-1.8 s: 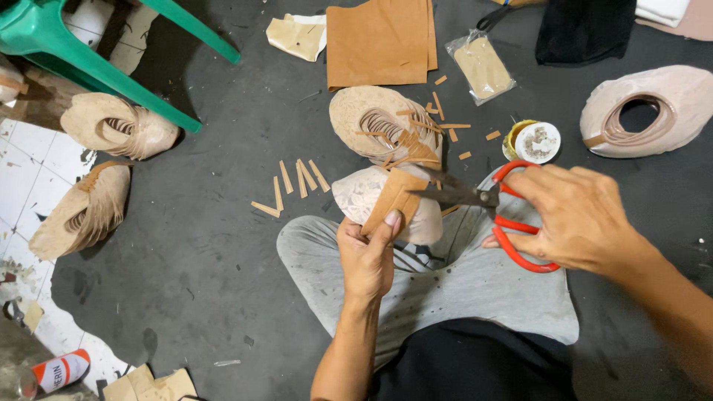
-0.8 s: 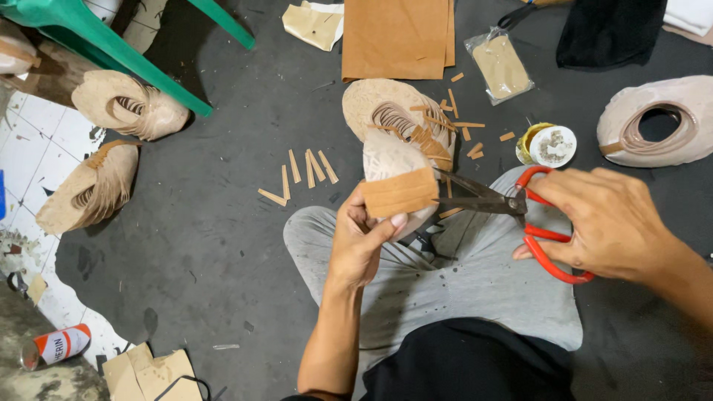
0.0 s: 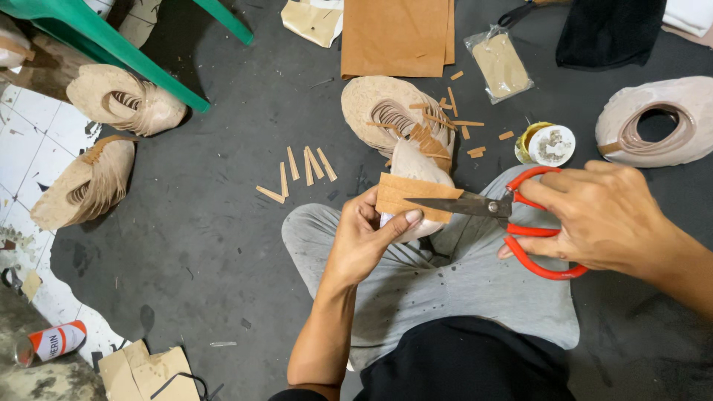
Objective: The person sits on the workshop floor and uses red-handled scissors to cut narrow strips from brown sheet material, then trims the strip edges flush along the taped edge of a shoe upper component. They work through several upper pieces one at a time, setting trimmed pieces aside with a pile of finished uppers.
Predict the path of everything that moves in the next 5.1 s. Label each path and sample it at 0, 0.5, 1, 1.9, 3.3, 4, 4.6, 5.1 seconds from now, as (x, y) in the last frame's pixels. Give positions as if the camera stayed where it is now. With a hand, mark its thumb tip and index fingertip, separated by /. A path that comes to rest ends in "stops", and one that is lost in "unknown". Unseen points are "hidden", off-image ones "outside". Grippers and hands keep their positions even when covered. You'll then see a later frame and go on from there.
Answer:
red-handled scissors: (498, 208) (494, 210) (480, 205) (486, 208) (502, 203) (505, 201) (487, 200) (549, 173)
pale shoe upper with brown strip: (418, 192) (398, 187) (417, 195) (466, 253) (419, 187) (418, 189) (433, 195) (436, 182)
left hand: (417, 216)/(418, 192) (416, 212)/(419, 197) (433, 225)/(439, 210) (446, 250)/(437, 217) (411, 205)/(396, 181) (399, 201)/(396, 178) (416, 207)/(416, 194) (424, 202)/(429, 192)
right hand: (519, 250)/(532, 195) (514, 252)/(531, 193) (493, 244)/(514, 187) (477, 242)/(481, 226) (524, 243)/(527, 186) (525, 248)/(543, 196) (512, 240)/(524, 185) (516, 196)/(530, 177)

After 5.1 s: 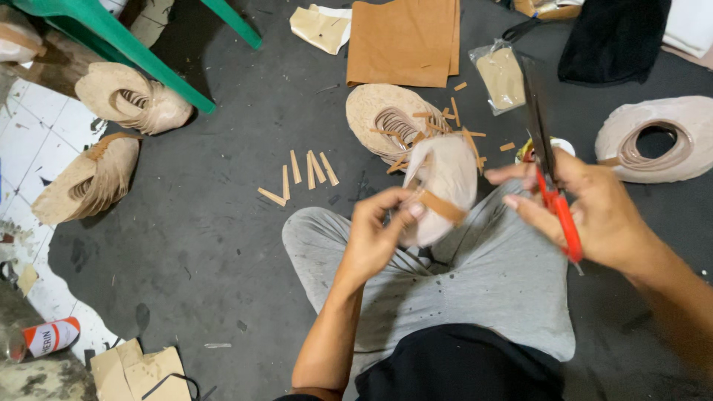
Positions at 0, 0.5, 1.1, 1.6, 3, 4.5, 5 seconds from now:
red-handled scissors: (549, 184) (616, 170) (620, 155) (556, 193) (476, 180) (488, 211) (493, 215)
pale shoe upper with brown strip: (438, 189) (555, 139) (659, 138) stops
pale shoe upper with brown strip: (397, 121) (397, 121) (396, 125) (371, 114) (360, 192) (404, 203) (400, 195)
left hand: (425, 209)/(430, 198) (416, 153)/(416, 145) (414, 133)/(405, 131) (370, 114)/(371, 116) (353, 194)/(355, 178) (402, 218)/(399, 195) (405, 216)/(403, 190)
right hand: (516, 206)/(530, 187) (600, 185)/(617, 163) (617, 169)/(633, 154) (525, 203)/(534, 214) (459, 211)/(480, 208) (503, 250)/(514, 189) (513, 256)/(529, 204)

